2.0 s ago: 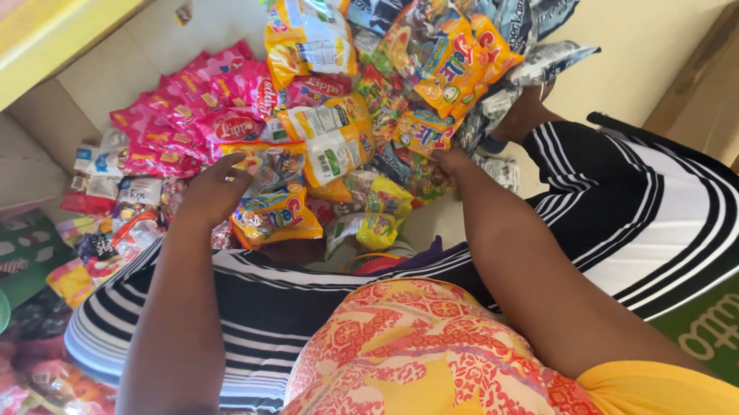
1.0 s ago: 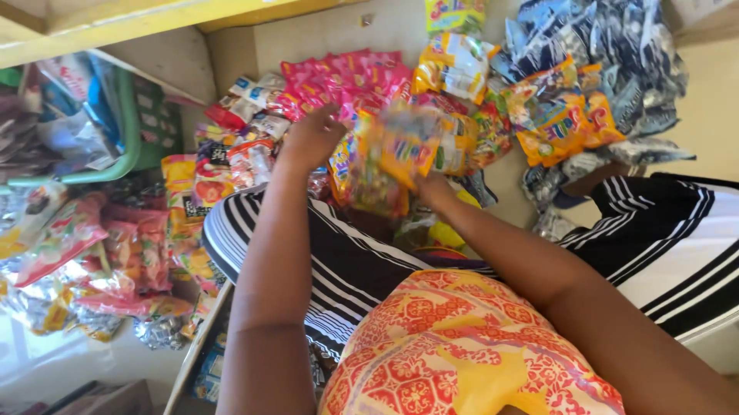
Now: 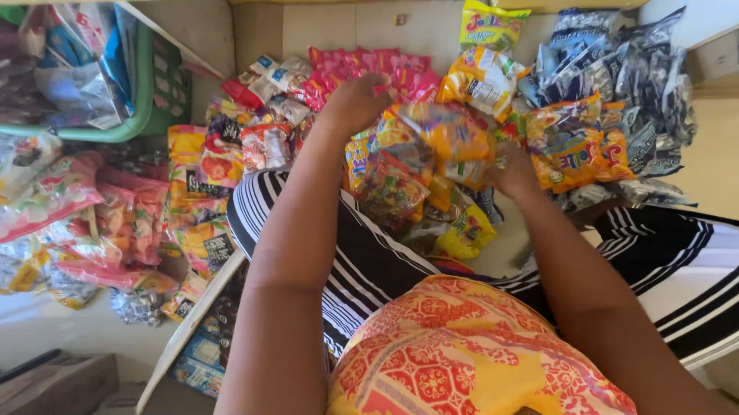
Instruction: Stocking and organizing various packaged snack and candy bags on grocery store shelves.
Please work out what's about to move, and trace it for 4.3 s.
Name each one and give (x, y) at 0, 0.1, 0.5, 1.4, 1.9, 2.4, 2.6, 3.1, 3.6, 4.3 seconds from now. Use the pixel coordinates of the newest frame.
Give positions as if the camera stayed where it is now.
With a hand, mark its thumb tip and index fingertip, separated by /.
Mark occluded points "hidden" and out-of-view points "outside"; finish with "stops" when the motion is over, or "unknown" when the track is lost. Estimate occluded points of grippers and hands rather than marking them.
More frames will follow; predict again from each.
red Frooty lollipop bag: (390, 190) (390, 190) (395, 186) (451, 142) (449, 149) (475, 136) (466, 144) (442, 114) (450, 109) (433, 86)
orange Jelle candy bag: (445, 130) (445, 111) stops
left hand: (391, 94)/(381, 78) (394, 95)/(380, 81) (393, 98)/(379, 85) (432, 147)/(432, 112) (434, 115)/(428, 84) (423, 113)/(414, 98) (447, 132)/(439, 118) (416, 88)/(411, 94) (437, 130)/(434, 97) (405, 102)/(407, 66)
right hand: (485, 166)/(491, 151) (459, 183)/(463, 174) (422, 183)/(424, 182) (502, 126)/(518, 76) (447, 160)/(460, 136) (483, 137)/(487, 118) (480, 140)/(481, 117) (478, 141)/(477, 111) (465, 146)/(469, 111) (495, 123)/(491, 95)

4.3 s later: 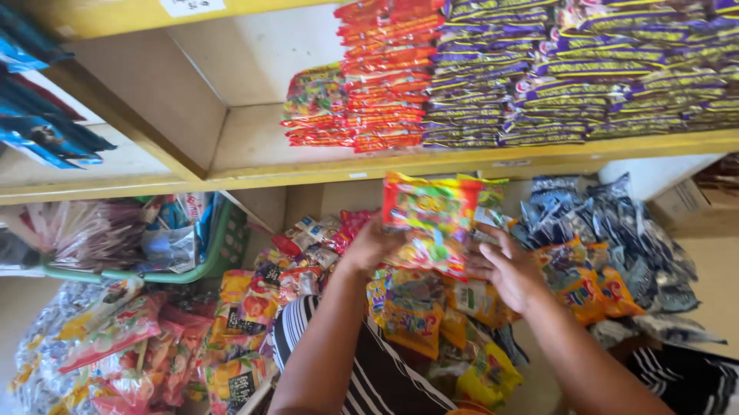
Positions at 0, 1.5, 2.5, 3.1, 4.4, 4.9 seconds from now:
red Frooty lollipop bag: (430, 222) (306, 62) hidden hidden (309, 66) (309, 66)
red Frooty lollipop bag: (510, 276) (510, 276) (510, 276) (507, 274) (526, 239) (464, 211)
left hand: (411, 233)/(411, 212) (334, 82)/(333, 58) (456, 302)/(457, 285) (466, 289)/(463, 274) (456, 271)/(451, 261) (454, 231)/(454, 219)
right hand: (482, 247)/(477, 229) (523, 293)/(522, 280) (551, 260)/(558, 244) (524, 308)/(523, 312) (523, 247)/(532, 242) (472, 251)/(476, 234)

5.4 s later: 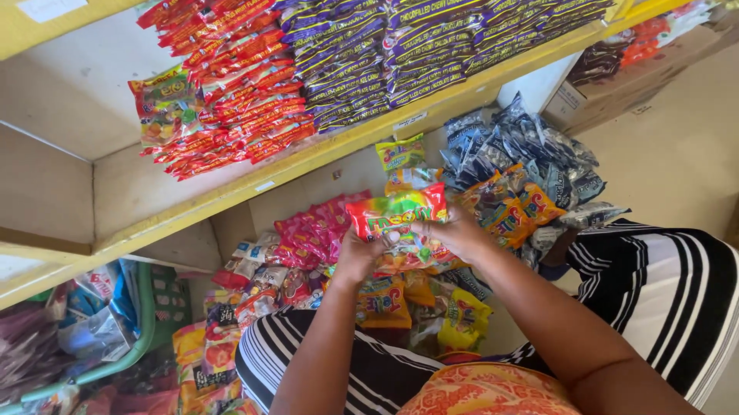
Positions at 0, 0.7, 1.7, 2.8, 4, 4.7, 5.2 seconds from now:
red Frooty lollipop bag: (401, 225) (394, 222) (144, 147) (128, 98) hidden hidden hidden
orange Jelle candy bag: (499, 213) (499, 213) (499, 213) (499, 213) (499, 213) (483, 228) (501, 311)
left hand: (396, 233)/(392, 215) (370, 213)/(373, 211) (183, 246)/(203, 233) (211, 224)/(219, 218) (266, 202)/(280, 202) (379, 240)/(375, 229) (382, 233)/(376, 221)
right hand: (414, 225)/(409, 210) (412, 228)/(405, 205) (161, 133)/(154, 108) (111, 105)/(99, 56) (468, 182)/(472, 184) (490, 242)/(520, 218) (481, 280)/(491, 281)

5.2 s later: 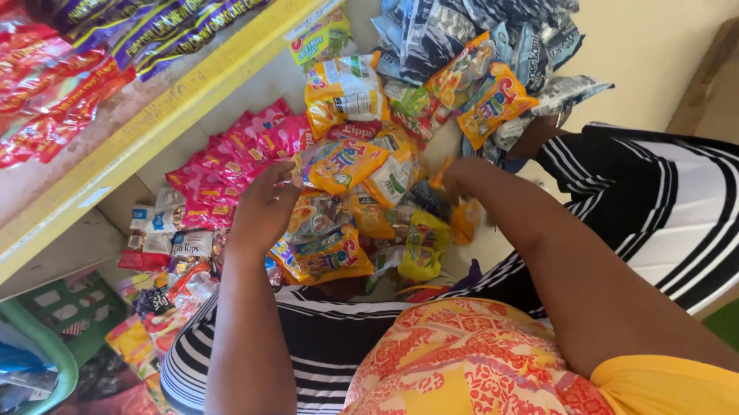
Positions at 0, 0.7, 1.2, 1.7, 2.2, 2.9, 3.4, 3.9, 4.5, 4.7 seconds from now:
red Frooty lollipop bag: (413, 107) (418, 96) (411, 96) (373, 146) outside outside (201, 380) (175, 244) (165, 276) (167, 284)
orange Jelle candy bag: (460, 210) (464, 224) (468, 234) stops
left hand: (299, 181)/(290, 164) (297, 193)/(290, 178) (288, 190)/(279, 172) (287, 192)/(293, 180) (279, 214)/(288, 181) (283, 260)/(278, 200) (302, 250)/(300, 193) (206, 215)/(244, 174) (215, 220)/(209, 181) (197, 234)/(195, 193)
right hand: (436, 180)/(447, 178) (428, 117)/(425, 129) (428, 102)/(432, 103) (410, 109)/(415, 110) (303, 304)/(299, 299) (262, 211)/(233, 185) (296, 157)/(299, 149) (335, 202)/(331, 191) (268, 243)/(249, 185) (263, 237)/(248, 192)

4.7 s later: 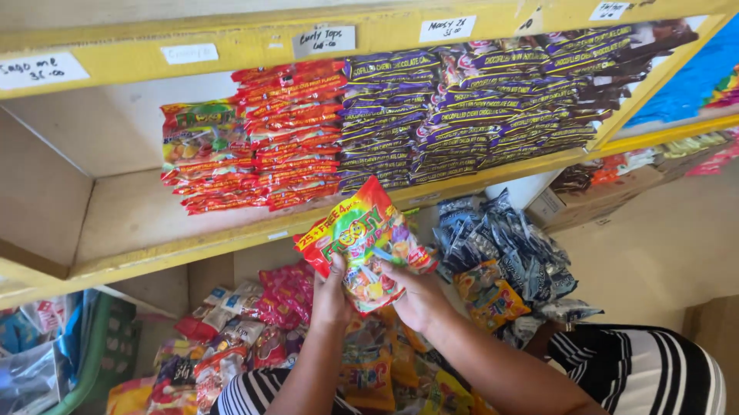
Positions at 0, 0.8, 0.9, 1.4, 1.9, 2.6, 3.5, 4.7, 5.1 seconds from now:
red Frooty lollipop bag: (365, 247) (253, 225) (217, 207) (227, 122) (215, 119) (204, 124) stops
red Frooty lollipop bag: hidden hidden hidden (363, 310) (363, 292) (389, 257) (418, 274) (415, 268) (393, 281)
left hand: (339, 254)/(339, 236) (341, 259)/(337, 251) (351, 264)/(343, 255) (364, 269)/(350, 254) (366, 271)/(353, 260) (387, 263)/(385, 248) (406, 280)/(404, 257) (397, 268)/(396, 259) (362, 259)/(372, 254)
right hand: (386, 265)/(381, 242) (271, 213)/(259, 198) (231, 197)/(222, 186) (235, 136)/(232, 139) (213, 194)/(202, 135) (436, 250)/(432, 232) (464, 273)/(455, 258) (440, 271)/(430, 250) (428, 269)/(415, 257)

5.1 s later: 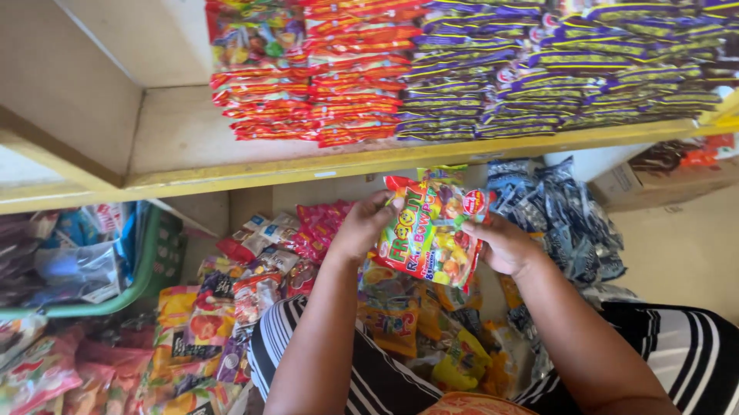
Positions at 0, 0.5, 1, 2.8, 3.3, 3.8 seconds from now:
red Frooty lollipop bag: (430, 232) (401, 221) (271, 156) hidden hidden hidden
left hand: (403, 204)/(413, 201) (342, 186)/(364, 191) (286, 188)/(299, 181) (324, 176)/(344, 182) (336, 179)/(354, 187) (282, 184)/(305, 189)
right hand: (467, 226)/(455, 212) (445, 209)/(430, 198) (309, 148)/(290, 132) unknown

